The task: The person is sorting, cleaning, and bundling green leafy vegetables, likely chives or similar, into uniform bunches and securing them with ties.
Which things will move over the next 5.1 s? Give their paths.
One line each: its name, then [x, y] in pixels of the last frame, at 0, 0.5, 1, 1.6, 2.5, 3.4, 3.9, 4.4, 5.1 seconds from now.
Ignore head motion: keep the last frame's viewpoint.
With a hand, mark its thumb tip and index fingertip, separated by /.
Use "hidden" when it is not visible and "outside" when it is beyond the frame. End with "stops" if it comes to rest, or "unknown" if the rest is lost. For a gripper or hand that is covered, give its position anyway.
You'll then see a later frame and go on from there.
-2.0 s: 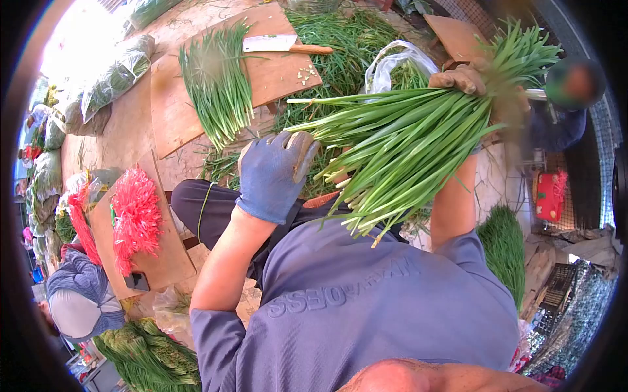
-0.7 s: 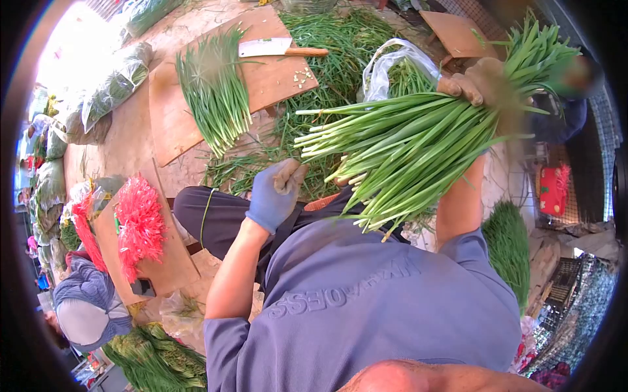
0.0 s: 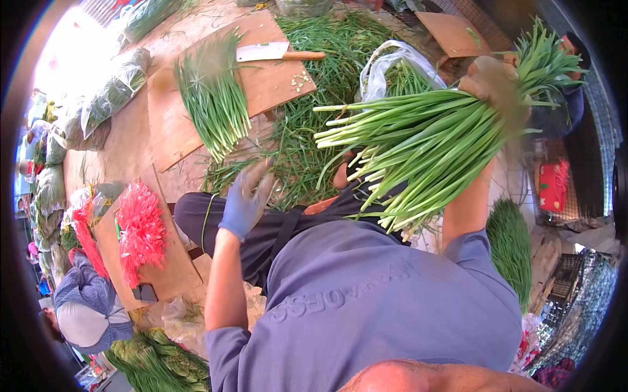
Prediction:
large bunch of green chives: [446, 132] [446, 136] [441, 141] [391, 125] [216, 97] [196, 108] stops
left hand: [271, 180]/[266, 158] [322, 136]/[327, 136] [294, 129]/[294, 147] [258, 164]/[252, 145] [187, 115]/[180, 117] [191, 102]/[174, 91] [218, 92]/[215, 76] unknown
right hand: [525, 105]/[515, 80] [529, 109]/[509, 82] [518, 135]/[489, 103] [455, 62]/[414, 41] [243, 44]/[244, 46] [217, 134]/[205, 118] [227, 129]/[224, 126] [264, 184]/[269, 181] [216, 142]/[209, 131]

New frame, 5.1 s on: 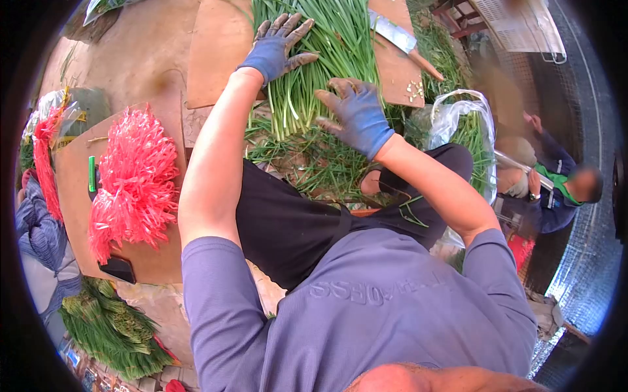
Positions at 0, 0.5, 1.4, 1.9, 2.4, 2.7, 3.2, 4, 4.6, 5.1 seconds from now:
right hand: [324, 117]/[321, 97] [335, 174]/[340, 167] [336, 107]/[343, 106] [346, 101]/[347, 108] [364, 154]/[362, 137] [338, 115]/[336, 100] [350, 171]/[352, 167] [323, 145]/[326, 145] [333, 117]/[345, 102] [337, 97]/[343, 99]

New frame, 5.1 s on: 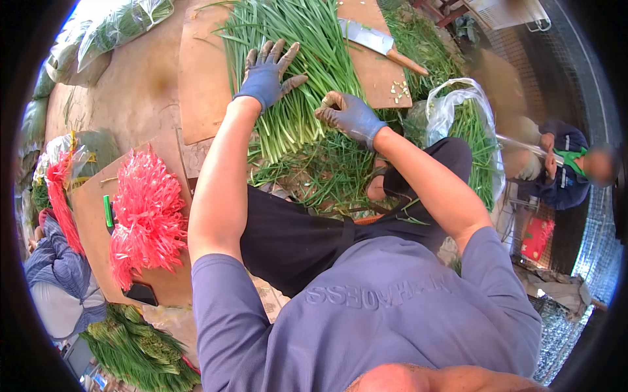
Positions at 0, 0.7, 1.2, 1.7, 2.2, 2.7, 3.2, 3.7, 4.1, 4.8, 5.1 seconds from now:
single chive stalk: hidden hidden hidden [298, 42] [346, 48] [374, 119] [398, 146] [290, 87] hidden hidden hidden
left hand: [304, 77]/[297, 44] [304, 119]/[309, 101] [319, 99]/[335, 78] [317, 97]/[305, 96] [327, 81]/[311, 71] [377, 107]/[373, 116] [398, 133]/[397, 138] [316, 107]/[310, 118] [308, 83]/[289, 70] [337, 63]/[348, 44] [334, 66]/[344, 44]
right hand: [314, 113]/[322, 114] [321, 112]/[321, 107] [331, 57]/[328, 49] [314, 45]/[315, 44] [378, 74]/[369, 76] [394, 115]/[389, 119] [416, 162]/[408, 167] [379, 210]/[391, 206] [362, 104]/[370, 105] [348, 94]/[358, 91] [384, 181]/[383, 177]

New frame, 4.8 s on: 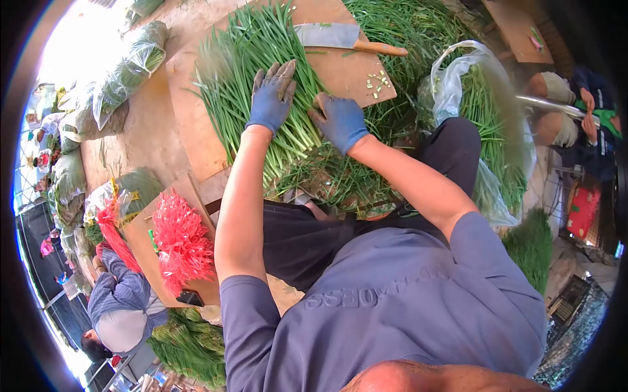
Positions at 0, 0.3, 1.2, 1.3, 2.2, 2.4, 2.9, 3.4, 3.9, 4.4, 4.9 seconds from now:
left hand: [292, 83]/[294, 60] [291, 86]/[292, 62] [324, 91]/[323, 76] [321, 95]/[321, 84] [317, 97]/[325, 77] [316, 96]/[325, 76] [251, 92]/[240, 71] [257, 138]/[237, 111] [271, 131]/[240, 104] unknown
right hand: [308, 113]/[320, 104] [361, 192]/[363, 186] [357, 120]/[353, 108] [361, 155]/[353, 150] [339, 121]/[349, 112] [332, 102]/[342, 92] [388, 205]/[392, 196] [308, 148]/[300, 134] [289, 164]/[285, 153] [362, 245]/[374, 240] [298, 161]/[291, 153]

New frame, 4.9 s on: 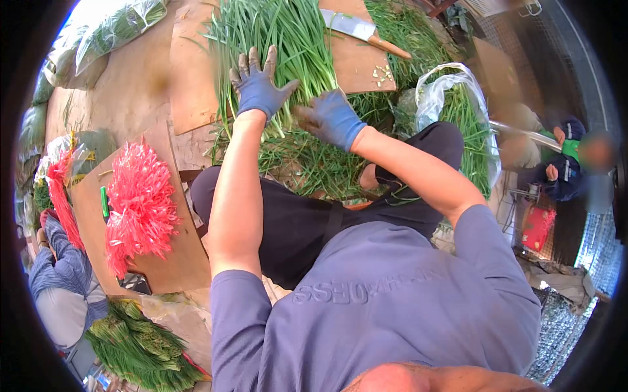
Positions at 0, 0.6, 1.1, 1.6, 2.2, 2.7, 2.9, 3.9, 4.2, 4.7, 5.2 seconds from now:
few chive stalks: hidden hidden hidden hidden [218, 73] [218, 73] [219, 80] [214, 63] [234, 49] [238, 44] hidden
left hand: [291, 76]/[270, 44] [255, 68]/[235, 67] [228, 61]/[227, 59] [242, 92]/[232, 96] [257, 96]/[246, 94] [256, 102]/[251, 113] [235, 93]/[236, 98] [222, 71]/[233, 70] [237, 71]/[249, 66] [251, 63]/[256, 62] [268, 50]/[268, 47]
right hand: [306, 120]/[301, 110] [296, 82]/[319, 61] [309, 141]/[299, 124] [272, 159]/[269, 144] [241, 94]/[239, 81] [258, 95]/[255, 83] [258, 94]/[253, 78] [320, 174]/[327, 163] [257, 83]/[258, 92] [268, 98]/[271, 114] [303, 95]/[295, 109]

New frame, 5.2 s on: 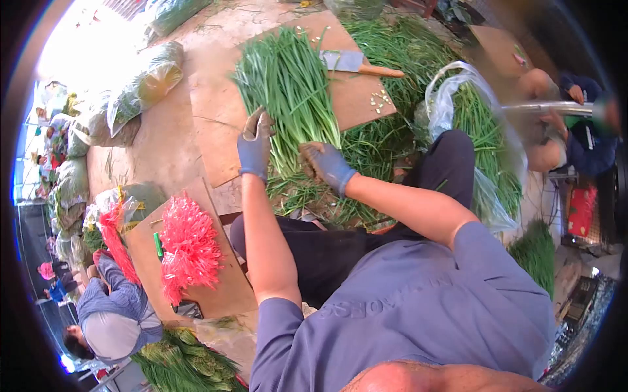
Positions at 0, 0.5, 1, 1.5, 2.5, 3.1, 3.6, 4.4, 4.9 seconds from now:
handful of unsorted chives: hidden hidden hidden hidden hidden [506, 158] [506, 150] [504, 123] [497, 138]
left hand: [263, 114]/[265, 108] [278, 124]/[263, 109] [269, 130]/[252, 122] [264, 119]/[253, 109] [282, 122]/[261, 110] [323, 143]/[322, 119] [420, 108]/[424, 90] [460, 95]/[450, 83] [461, 86]/[451, 77]
right hand: [301, 145]/[298, 157] [332, 122]/[345, 104] [317, 126]/[333, 105] [332, 125]/[339, 102] [345, 204]/[342, 198] [489, 176]/[485, 166] [484, 140]/[484, 143] [498, 112]/[497, 102] [479, 135]/[490, 106]

